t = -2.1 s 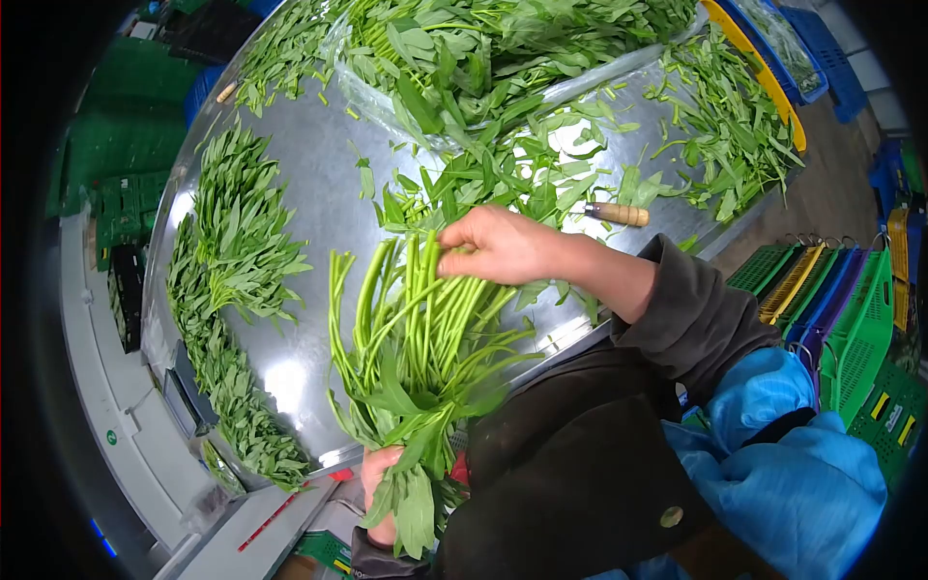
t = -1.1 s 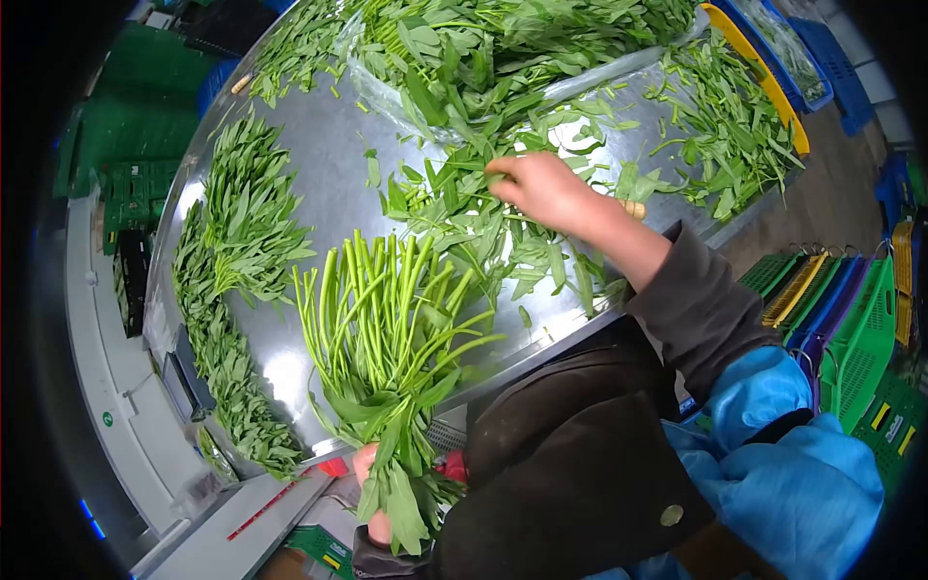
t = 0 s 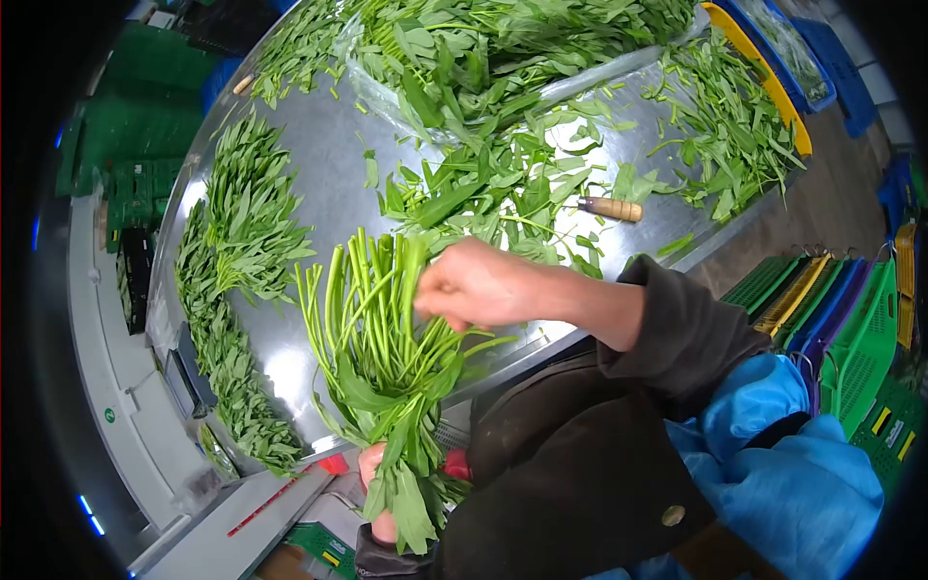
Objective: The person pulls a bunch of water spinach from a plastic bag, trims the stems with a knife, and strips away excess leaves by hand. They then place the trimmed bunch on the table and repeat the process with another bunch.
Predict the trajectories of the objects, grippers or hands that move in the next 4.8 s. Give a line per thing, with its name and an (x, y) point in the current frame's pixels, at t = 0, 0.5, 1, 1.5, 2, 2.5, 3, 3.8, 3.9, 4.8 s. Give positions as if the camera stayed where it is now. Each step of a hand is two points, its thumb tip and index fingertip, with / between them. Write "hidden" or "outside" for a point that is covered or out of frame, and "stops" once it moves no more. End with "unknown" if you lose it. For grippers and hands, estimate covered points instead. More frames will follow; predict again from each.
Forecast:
bunch of water spinach: (389, 371) (375, 372) (374, 375) (357, 387) (282, 380) (340, 332) (318, 336) (332, 331) (330, 331) (311, 341)
pile of loose leaf trimmings: (496, 196) (496, 196) (496, 196) (496, 196) (468, 230) (503, 217) (514, 182) stops
left hand: (379, 462)/(387, 439) (376, 458)/(386, 435) (371, 463)/(382, 439) (357, 454)/(374, 432) (294, 438)/(286, 401) (334, 375)/(300, 334) (307, 396)/(268, 356) (321, 332)/(306, 321) unknown
right hand: (424, 310)/(431, 317) (464, 363)/(442, 335) (497, 195)/(507, 165) (414, 272)/(422, 263) (410, 301)/(393, 279) (435, 313)/(423, 296) (353, 307)/(342, 289) (392, 205)/(398, 206) (394, 199)/(383, 177) (348, 228)/(337, 221)

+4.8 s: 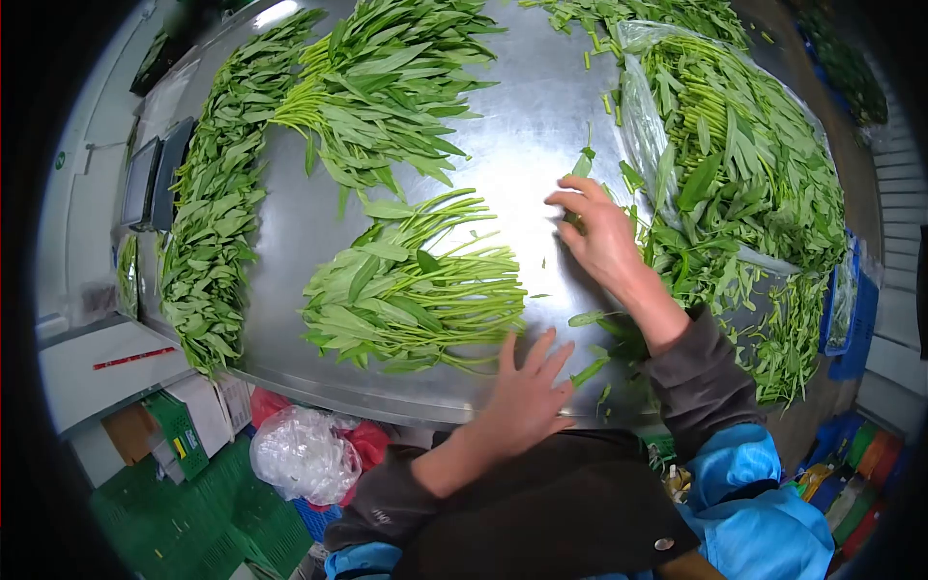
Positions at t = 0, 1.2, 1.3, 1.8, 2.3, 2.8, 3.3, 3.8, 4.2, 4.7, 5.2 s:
bunch of water spinach: (406, 294) (397, 347) (405, 341) (461, 333) (472, 344) (374, 372) (184, 407) (457, 297) (461, 289) (460, 292) (458, 300)
left hand: (568, 411)/(566, 390) (470, 401)/(447, 361) (476, 417)/(453, 378) (491, 418)/(489, 389) (484, 431)/(476, 405) (390, 429)/(377, 405) (262, 401)/(234, 370) (476, 365)/(480, 353) (480, 363)/(488, 338) (504, 369)/(507, 336) (499, 372)/(498, 353)
right hand: (564, 223)/(557, 204) (456, 358)/(475, 335) (473, 375)/(492, 351) (496, 405)/(499, 355) (521, 408)/(519, 395) (606, 350)/(607, 345) (713, 270)/(692, 252) (500, 360)/(490, 352) (506, 356)/(526, 336) (524, 342)/(518, 334) (532, 341)/(526, 338)

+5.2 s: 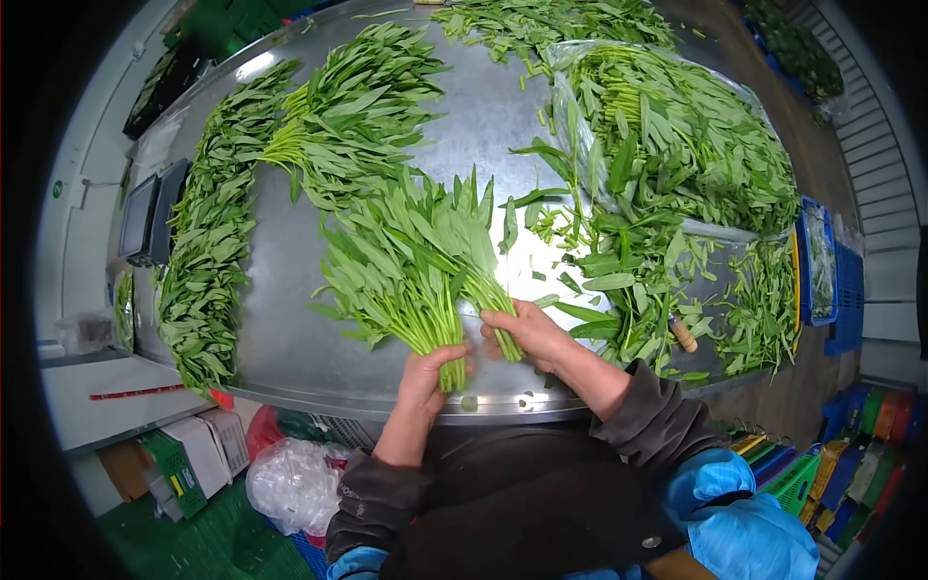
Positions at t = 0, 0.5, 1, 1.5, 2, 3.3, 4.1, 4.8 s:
bunch of water spinach: (415, 275) (382, 290) (433, 287) (436, 291) (434, 288) (442, 285) stops
left hand: (461, 347)/(460, 334) (378, 378)/(374, 358) (476, 361)/(479, 346) (487, 364)/(491, 337) (506, 371)/(494, 335) (512, 368)/(503, 335) stops
right hand: (486, 315)/(482, 315) (572, 258)/(571, 262) (486, 331)/(479, 341) (501, 341)/(519, 334) (474, 308)/(491, 306) (499, 305)/(500, 285) (504, 348)/(495, 335) (511, 346)/(512, 339)

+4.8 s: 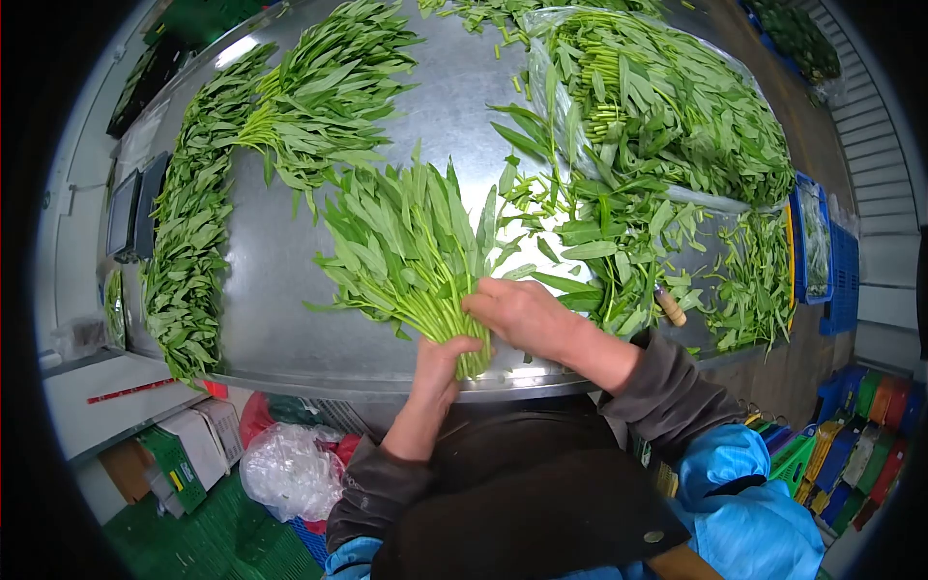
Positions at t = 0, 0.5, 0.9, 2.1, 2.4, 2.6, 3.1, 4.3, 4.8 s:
right hand: (481, 318)/(482, 311) (484, 266)/(480, 258) (551, 232)/(543, 226) (545, 230)/(544, 207) (478, 287)/(481, 273) (493, 298)/(486, 294) (512, 323)/(502, 305) (518, 299)/(506, 280) (438, 289)/(437, 280)

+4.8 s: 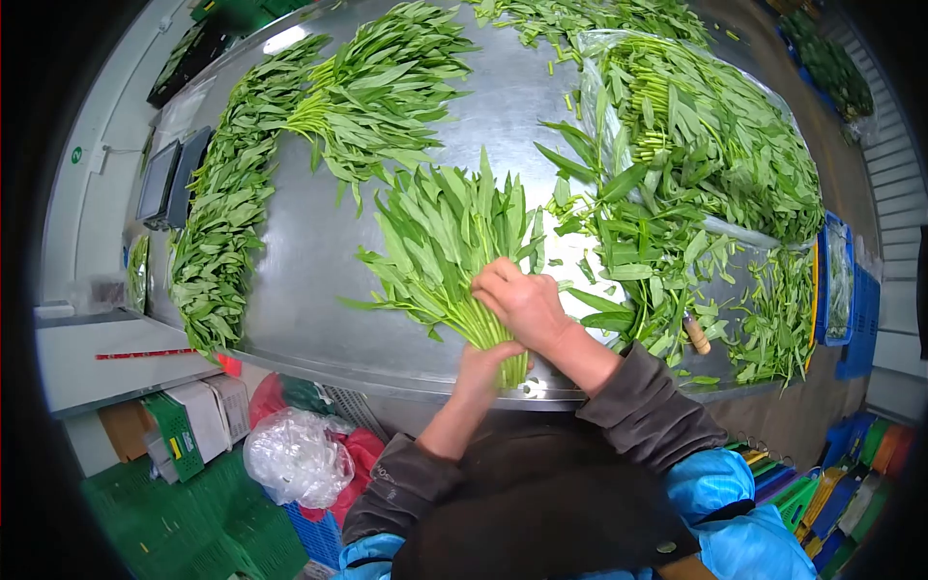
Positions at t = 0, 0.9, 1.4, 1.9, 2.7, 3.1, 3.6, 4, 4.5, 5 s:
bunch of water spinach: (452, 261) (391, 224) (440, 260) (418, 240) (331, 151) (346, 125) (352, 148) stops
wooden-handled knife: (695, 333) (695, 333) (695, 333) (695, 333) (695, 333) (695, 333) (695, 333) (695, 333) (703, 331) (749, 339)
pile of loose leaf trimmings: (642, 273) (642, 273) (642, 273) (642, 273) (642, 273) (642, 273) (642, 273) (642, 273) (642, 273) (685, 305)
left hand: (522, 345)/(514, 327) (348, 303)/(348, 276) (359, 322)/(357, 301) (341, 331)/(341, 299) (245, 188)/(258, 186) (282, 220)/(283, 214) (307, 237)/(309, 225) (393, 285)/(399, 270) (495, 211)/(476, 189) (708, 327)/(709, 298)
right hand: (481, 293)/(481, 285) (570, 302)/(560, 301) (550, 347)/(544, 345) (374, 350)/(331, 311) (281, 151)/(257, 131) (294, 150)/(285, 115) (470, 310)/(456, 282) (635, 349)/(641, 329) (702, 344)/(705, 325) (757, 342)/(754, 325)

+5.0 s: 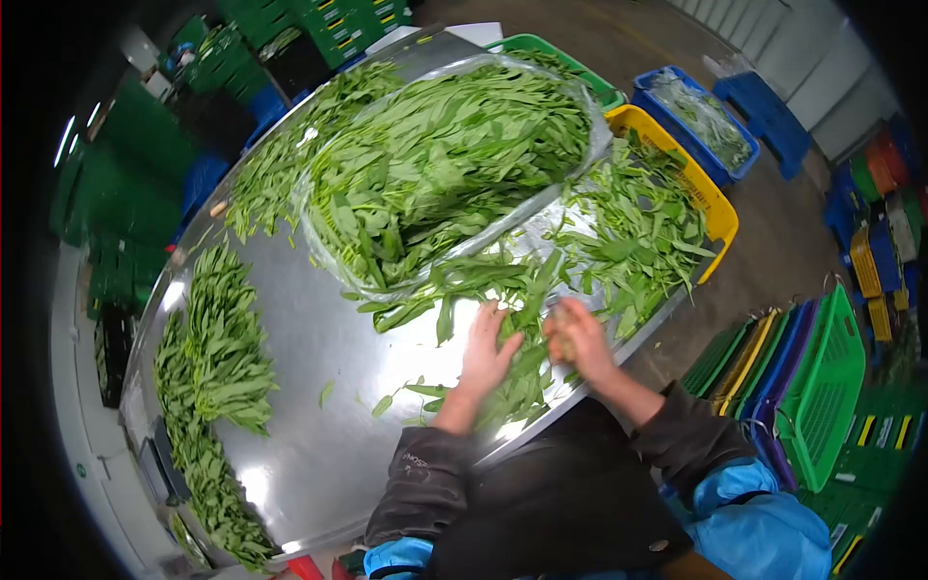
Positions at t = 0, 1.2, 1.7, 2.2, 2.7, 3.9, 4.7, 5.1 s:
bunch of water spinach: hidden hidden hidden hidden (409, 174) (345, 165) (336, 177) (312, 399)
wooden-handled knife: (554, 322) (588, 241) (516, 295) (530, 319) (517, 289) stops
pile of loose leaf trimmings: (508, 326) (628, 216) stops
left hand: (519, 339)/(503, 313) (349, 445)/(333, 431) (484, 429)/(471, 396) (386, 413)/(379, 400) (414, 337)/(406, 324) (362, 294)/(349, 278) (304, 237)/(328, 208) (308, 350)/(314, 343)
right hand: (559, 321)/(552, 304) (587, 248)/(591, 234) (536, 299)/(528, 301) (539, 327)/(534, 318) (400, 222)/(391, 174) (338, 179)/(330, 145) (327, 233)/(282, 190) (329, 422)/(333, 353)

